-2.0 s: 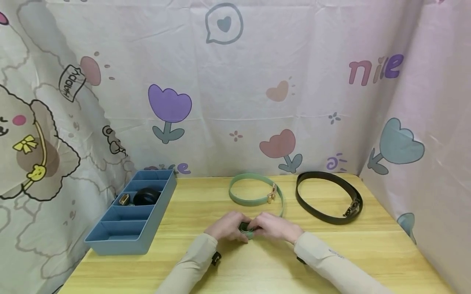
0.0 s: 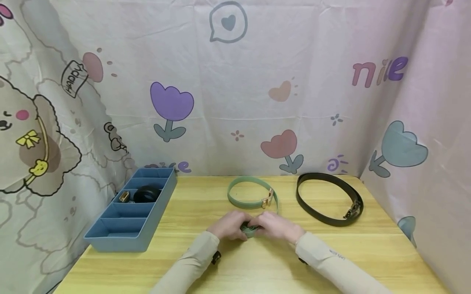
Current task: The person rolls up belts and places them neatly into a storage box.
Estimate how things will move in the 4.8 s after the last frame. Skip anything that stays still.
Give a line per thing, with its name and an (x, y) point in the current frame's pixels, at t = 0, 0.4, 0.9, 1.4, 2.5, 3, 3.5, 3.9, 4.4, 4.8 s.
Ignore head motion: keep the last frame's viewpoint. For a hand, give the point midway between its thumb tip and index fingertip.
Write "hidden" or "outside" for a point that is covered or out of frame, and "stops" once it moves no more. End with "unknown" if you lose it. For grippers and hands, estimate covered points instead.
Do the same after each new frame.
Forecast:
left hand: (246, 237) (246, 237) (247, 237) (249, 237) (252, 237) (250, 237) (251, 236) (254, 230) (248, 216) (223, 207)

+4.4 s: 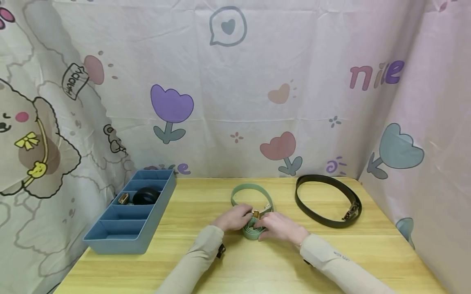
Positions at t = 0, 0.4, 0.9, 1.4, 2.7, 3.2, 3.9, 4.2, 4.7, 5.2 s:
left hand: (247, 218) (222, 209) (253, 234) (250, 236) (255, 237) (253, 237) (254, 235) (254, 235) (257, 233) (258, 233)

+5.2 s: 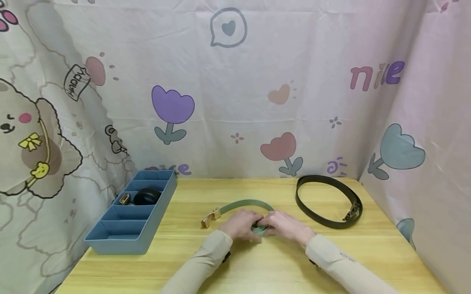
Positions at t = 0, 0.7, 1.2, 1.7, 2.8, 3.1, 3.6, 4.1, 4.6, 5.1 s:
light green belt with gold buckle: (247, 215) (249, 216) (254, 217) (260, 218) (261, 216) (260, 218) (260, 221) (258, 221) (258, 223) (257, 224)
left hand: (259, 234) (257, 236) (259, 235) (258, 235) (256, 234) (251, 235) (253, 232) (253, 233) (249, 236) (249, 236)

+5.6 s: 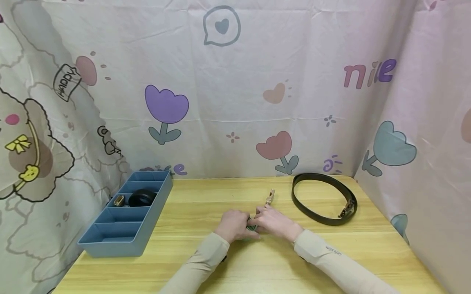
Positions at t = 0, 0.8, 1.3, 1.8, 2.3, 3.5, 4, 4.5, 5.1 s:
light green belt with gold buckle: (255, 221) (252, 220) (250, 218) (249, 218) (248, 220) (242, 206) (236, 203) (221, 203) (192, 203)
left hand: (248, 235) (246, 234) (245, 232) (244, 230) (243, 219) (238, 207) (236, 203) (222, 203) (190, 200)
right hand: (247, 234) (245, 233) (244, 232) (246, 232) (248, 234) (241, 216) (238, 207) (250, 207) (277, 205)

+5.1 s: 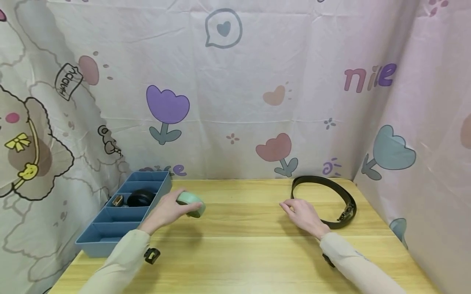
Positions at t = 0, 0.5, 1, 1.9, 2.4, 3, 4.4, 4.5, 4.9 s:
light green belt with gold buckle: (191, 203) (150, 201) (127, 210) (132, 216) (121, 216) stops
dark brown belt with dark metal buckle: (324, 202) (324, 202) (324, 202) (324, 202) (324, 202) (324, 202) (307, 204) (306, 205) (301, 209)
left hand: (189, 201) (146, 199) (120, 206) (122, 204) (147, 201) (183, 215) (224, 236) (225, 235) (237, 231)
right hand: (276, 207) (285, 207) (288, 209) (284, 213) (289, 209) (301, 211) (324, 199) unknown

